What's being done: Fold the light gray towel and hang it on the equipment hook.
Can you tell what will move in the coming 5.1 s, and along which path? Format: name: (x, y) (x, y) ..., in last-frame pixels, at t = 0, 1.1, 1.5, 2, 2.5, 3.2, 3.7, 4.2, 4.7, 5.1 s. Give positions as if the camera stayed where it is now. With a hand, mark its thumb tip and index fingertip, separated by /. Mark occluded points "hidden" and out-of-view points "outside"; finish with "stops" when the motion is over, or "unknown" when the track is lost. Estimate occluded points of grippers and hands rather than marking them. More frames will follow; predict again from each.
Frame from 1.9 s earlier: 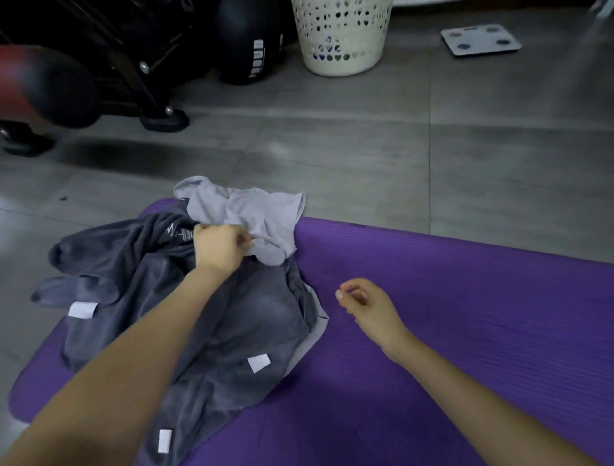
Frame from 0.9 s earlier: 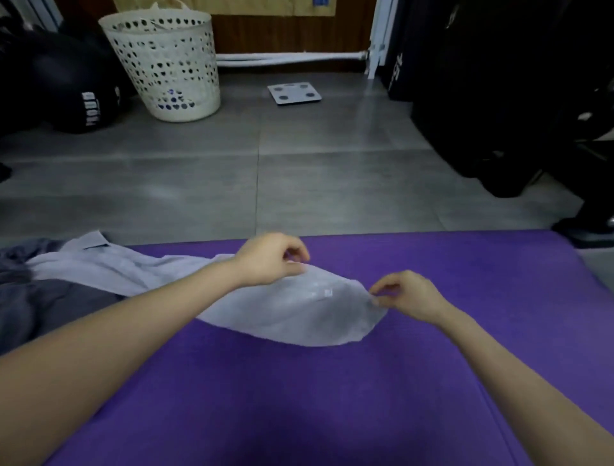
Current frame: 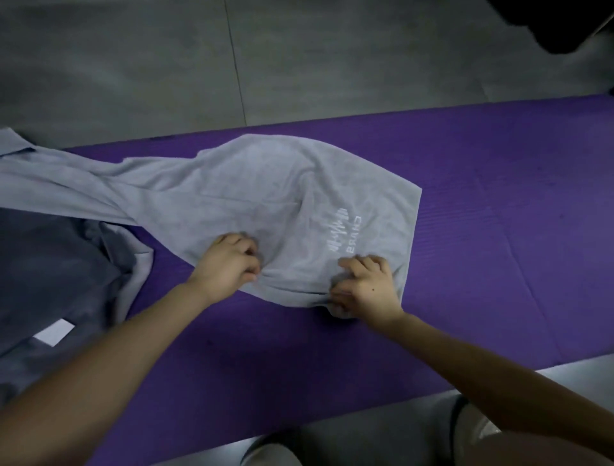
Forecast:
light gray towel: (225, 197) (428, 217) (387, 208) (393, 202) (466, 88) (399, 250) (380, 247) (384, 239) (374, 212) (380, 210)
left hand: (251, 284)/(252, 278) (369, 201)/(367, 198) (291, 209)/(288, 192) (277, 177)/(276, 177) (284, 40)/(274, 38) (265, 199)/(268, 198) (272, 166)/(270, 162) (281, 168)/(279, 165) (236, 109)/(223, 102) (240, 281)/(234, 289)
right hand: (330, 304)/(337, 299) (466, 236)/(456, 226) (395, 235)/(399, 233) (429, 162)/(425, 170) (537, 55)/(532, 55) (405, 197)/(401, 200) (349, 158)/(345, 149) (380, 153)/(380, 152) (374, 119)/(374, 106) (348, 277)/(340, 257)

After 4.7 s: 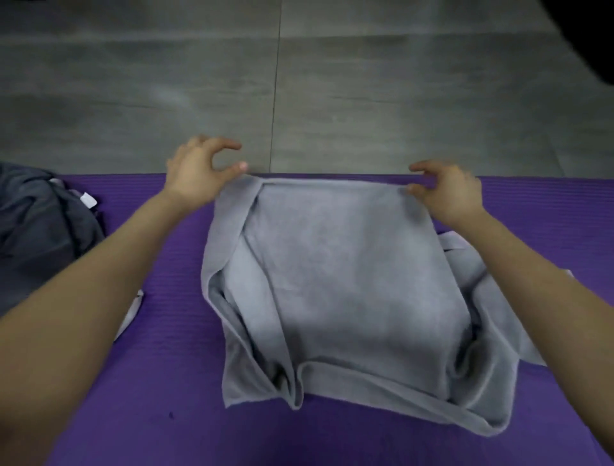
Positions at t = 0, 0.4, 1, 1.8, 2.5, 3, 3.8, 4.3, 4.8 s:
light gray towel: (389, 298) (396, 299) (397, 308) (354, 348) (355, 332) (404, 341) (389, 355) (443, 321) (421, 310)
left hand: (246, 164)/(238, 153) (215, 353)/(210, 357) (210, 380)/(209, 375) (269, 329)/(267, 304) (482, 261)/(475, 260) (513, 268)/(501, 247) (493, 297)/(473, 268) (537, 176)/(528, 158) (496, 353)/(473, 332)
right hand: (406, 187)/(410, 171) (339, 380)/(337, 347) (356, 393)/(350, 382) (421, 364)/(416, 358) outside outside (570, 336)/(568, 324) outside outside

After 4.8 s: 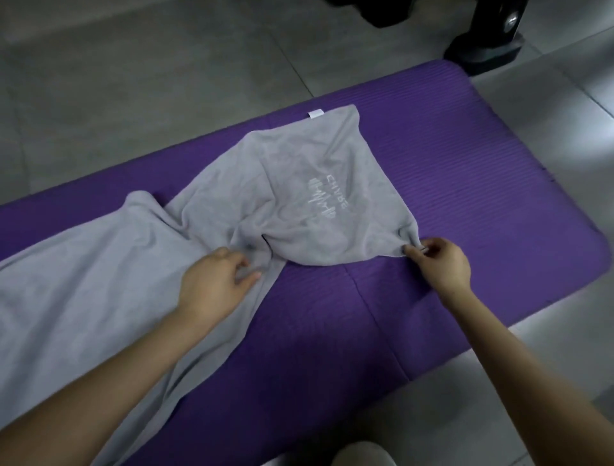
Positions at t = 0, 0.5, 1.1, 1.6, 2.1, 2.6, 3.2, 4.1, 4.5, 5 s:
light gray towel: (173, 264) (172, 304) (178, 318) (237, 313) (207, 244) (209, 217) (198, 263) (212, 298) (177, 316) (163, 326)
left hand: (260, 269)/(248, 260) (279, 351)/(296, 334) (288, 363)/(302, 339) (301, 200)/(296, 179) (314, 188)/(303, 163) (321, 171)/(313, 148) (337, 259)/(341, 232) outside outside outside
right hand: (405, 245)/(415, 251) (494, 239)/(497, 231) (413, 317)/(411, 306) (393, 168)/(401, 157) (390, 132)/(392, 137) (430, 135)/(437, 129) (437, 275)/(457, 243) (162, 460)/(172, 426) (145, 452)/(154, 446) (94, 438)/(114, 430)

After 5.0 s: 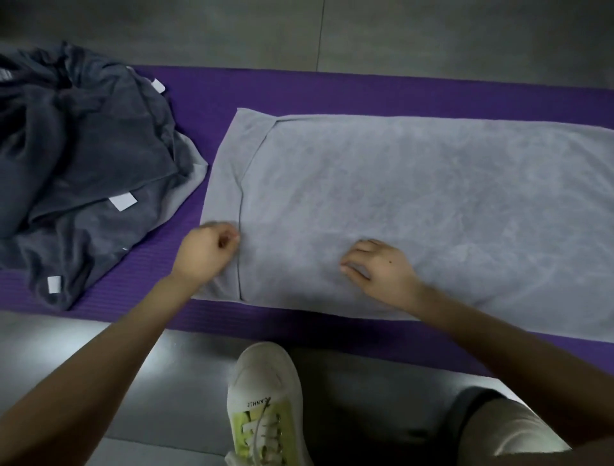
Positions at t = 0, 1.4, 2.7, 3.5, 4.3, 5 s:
light gray towel: (432, 216) (351, 237) (375, 216) (426, 209) (403, 207) (413, 208)
left hand: (235, 237)/(234, 236) (253, 179)/(254, 170) (597, 188)/(592, 186) (523, 222)/(534, 224) (530, 210)/(532, 221) (557, 220)/(542, 223)
right hand: (343, 265)/(342, 269) (277, 119)/(286, 113) outside (612, 232)/(610, 234) (598, 132)/(605, 125) (588, 136)/(588, 135)

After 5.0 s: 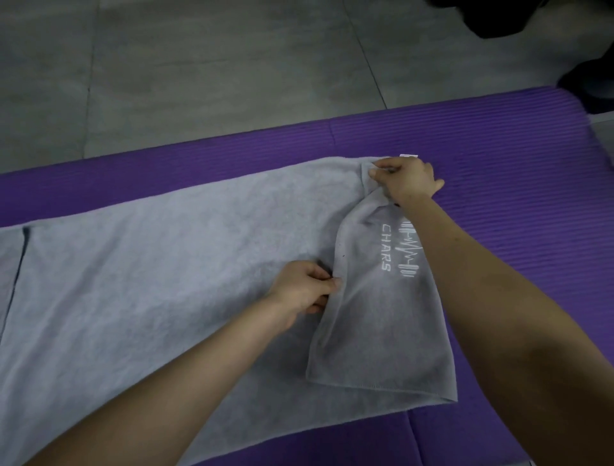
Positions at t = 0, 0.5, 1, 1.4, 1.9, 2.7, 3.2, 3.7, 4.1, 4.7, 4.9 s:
light gray towel: (211, 293) (189, 354) (65, 393) (28, 384) (72, 357) (82, 345) (90, 341) (60, 356) (19, 345) (43, 350) (50, 350)
left hand: (342, 277)/(336, 281) (292, 276)/(280, 282) outside outside outside outside (15, 425)/(36, 381) outside outside outside outside
right hand: (371, 164)/(376, 162) (360, 122)/(363, 113) (12, 71)/(12, 30) outside outside (162, 358)/(179, 331) (208, 394)/(223, 351) (202, 361)/(210, 369) outside outside/(5, 248) outside/(9, 245)

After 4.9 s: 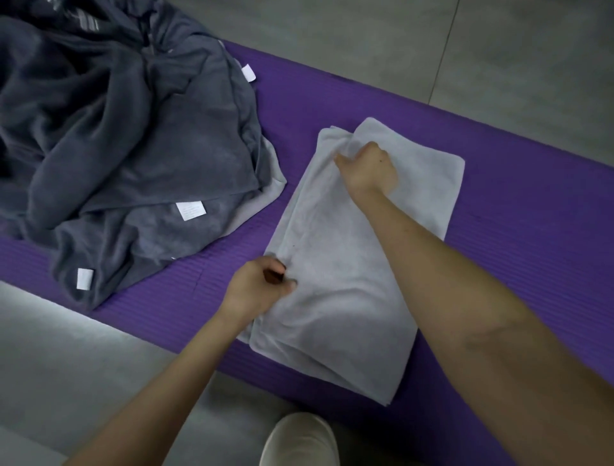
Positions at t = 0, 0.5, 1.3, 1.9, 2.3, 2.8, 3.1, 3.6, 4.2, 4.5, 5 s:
light gray towel: (350, 259) (342, 257) (408, 274) (441, 278) (440, 290) (441, 301) (427, 282) (445, 285) (460, 322) (508, 341) (501, 303)
left hand: (296, 280)/(287, 272) (250, 293)/(239, 281) (301, 251)/(305, 230) (395, 367)/(381, 338) (331, 321)/(341, 313) (347, 229)/(348, 228) (343, 209)/(340, 211) (417, 285)/(420, 280) (449, 335)/(443, 312) (528, 320)/(509, 306) (544, 251)/(534, 240)
right hand: (341, 150)/(358, 156) (318, 150)/(319, 146) (530, 264)/(535, 283) (537, 369)/(533, 338) (560, 382)/(541, 370) (579, 303)/(583, 296) (570, 247)/(568, 252) (500, 307)/(492, 293) (497, 338)/(484, 330) (592, 291)/(570, 289) (613, 280)/(568, 256)

